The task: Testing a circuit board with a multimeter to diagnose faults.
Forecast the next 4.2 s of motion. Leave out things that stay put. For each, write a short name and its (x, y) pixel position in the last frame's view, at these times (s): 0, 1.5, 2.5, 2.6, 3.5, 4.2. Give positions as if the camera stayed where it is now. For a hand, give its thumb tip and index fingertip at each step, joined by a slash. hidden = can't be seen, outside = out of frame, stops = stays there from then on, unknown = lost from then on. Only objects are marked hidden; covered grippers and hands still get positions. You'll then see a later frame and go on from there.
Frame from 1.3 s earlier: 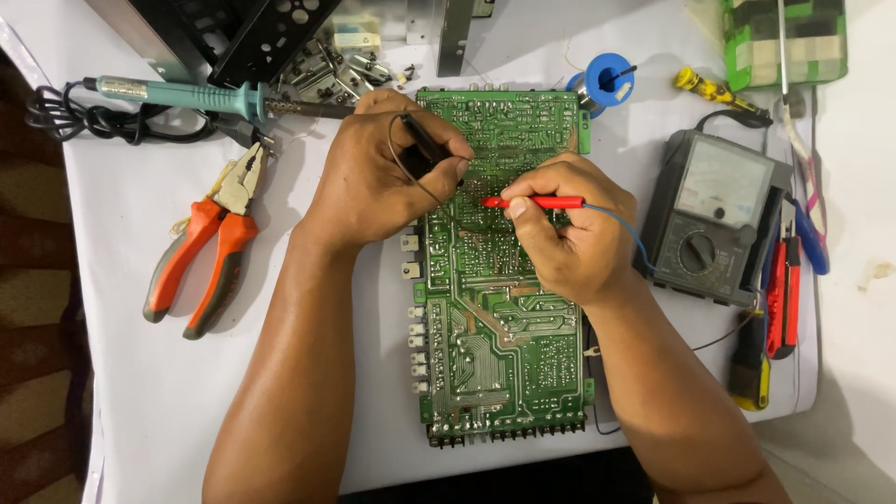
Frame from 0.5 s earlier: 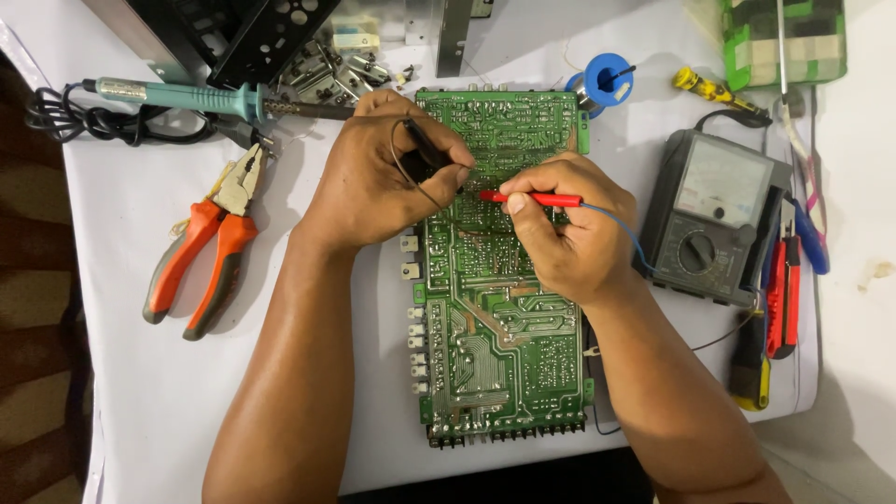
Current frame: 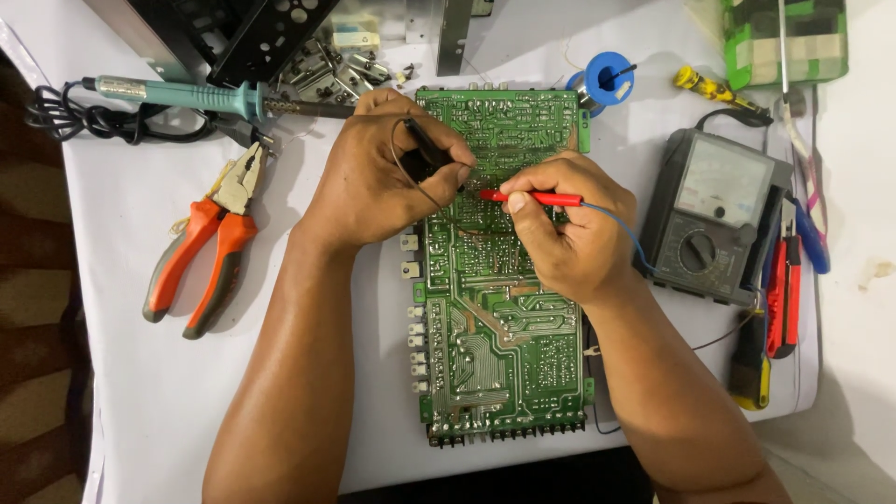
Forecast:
black multimeter probe: (427, 147) (416, 136) (414, 135) (414, 135) (413, 138) (410, 131)
left hand: (468, 168)/(463, 166) (448, 156)/(453, 150) stops
right hand: (518, 190)/(512, 195) (505, 200)/(498, 197) (504, 204)/(495, 203) (504, 203)/(495, 199) (503, 202)/(495, 199) (510, 195)/(502, 191)

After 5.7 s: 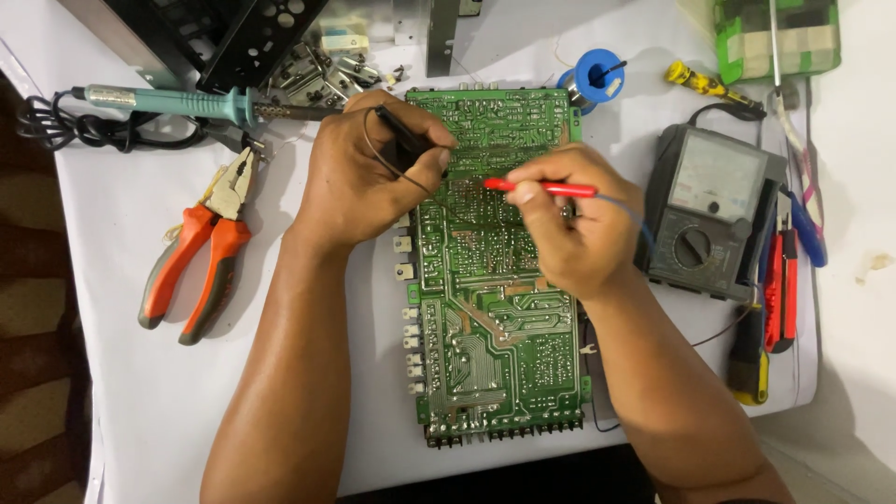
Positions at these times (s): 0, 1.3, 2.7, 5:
left hand: (442, 151)/(443, 144) (465, 162)/(455, 152) (464, 155)/(457, 145) (451, 177)/(451, 156)

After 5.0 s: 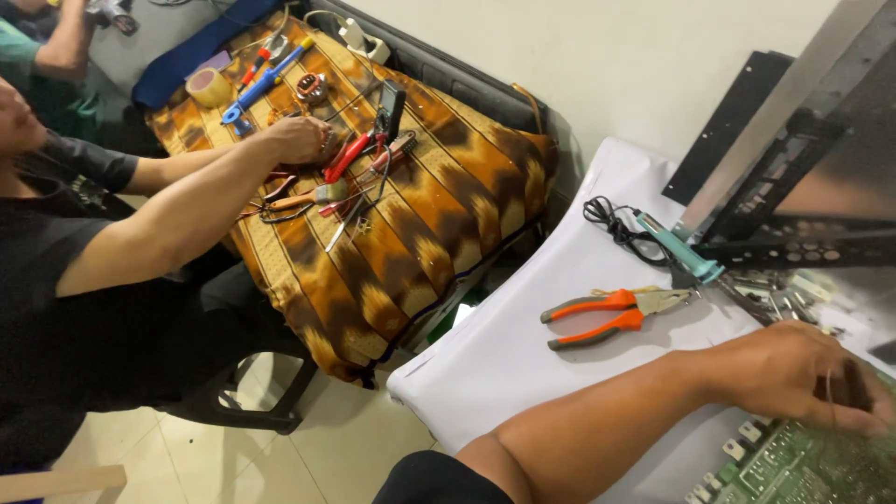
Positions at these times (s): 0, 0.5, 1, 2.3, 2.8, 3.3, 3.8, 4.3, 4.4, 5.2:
black multimeter probe: hidden (841, 382) (840, 372) (872, 396) (865, 396) stops
left hand: (870, 431)/(864, 417) (867, 430)/(873, 427) (868, 416)/(876, 408) outside outside (894, 436)/(895, 425) outside/(895, 426) outside (895, 437)/(894, 424) outside

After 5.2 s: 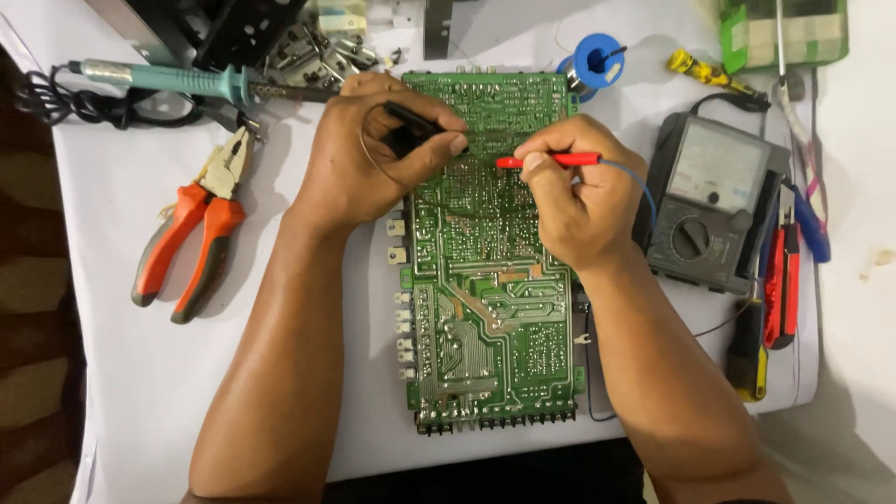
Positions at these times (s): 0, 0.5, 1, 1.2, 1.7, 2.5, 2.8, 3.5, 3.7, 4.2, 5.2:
red multimeter probe: (550, 161) (544, 161) (541, 162) (544, 163) (543, 161) hidden hidden (535, 143) (524, 142) (546, 160) (545, 163)
black multimeter probe: (414, 122) (419, 125) (420, 126) (419, 126) (421, 126) hidden hidden (404, 118) (397, 109) (424, 123) (425, 125)
left hand: (464, 137)/(456, 128) (466, 143)/(459, 132) (468, 144)/(461, 130) (468, 144)/(460, 131) (467, 142)/(460, 129) (455, 169)/(446, 176) (461, 160)/(439, 167) (456, 133)/(451, 117) (450, 128)/(449, 106) (469, 150)/(463, 124) (470, 145)/(462, 122)
right hand: (535, 151)/(519, 156) (531, 153)/(514, 156) (527, 153)/(513, 159) (529, 154)/(514, 158) (530, 153)/(514, 159) (531, 164)/(518, 187) unknown

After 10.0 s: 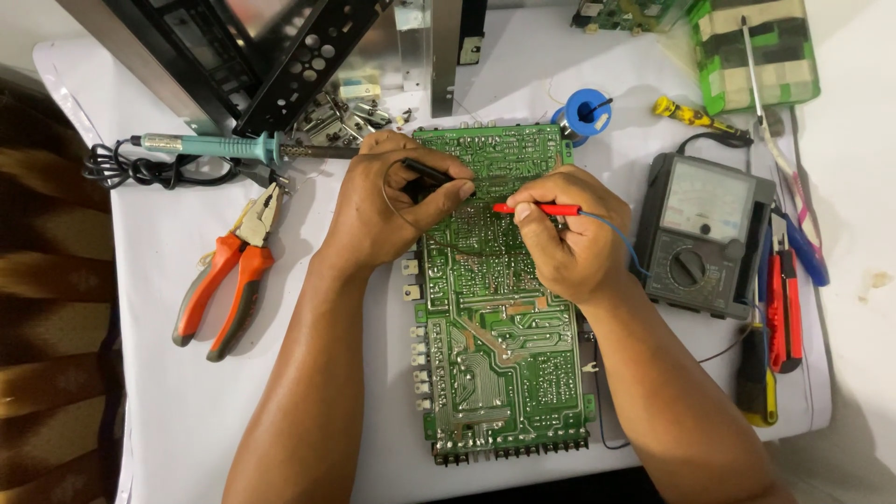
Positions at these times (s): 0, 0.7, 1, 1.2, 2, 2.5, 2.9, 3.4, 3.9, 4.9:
red multimeter probe: (538, 209) (537, 207) (538, 207) (539, 206) (540, 208) (551, 201) (555, 199) stops
right hand: (523, 194)/(512, 205) (522, 194)/(511, 206) (521, 196)/(511, 204) (523, 197)/(513, 202) (525, 200)/(516, 205) (537, 191)/(526, 197) (538, 194)/(525, 198) (546, 187)/(535, 194) stops

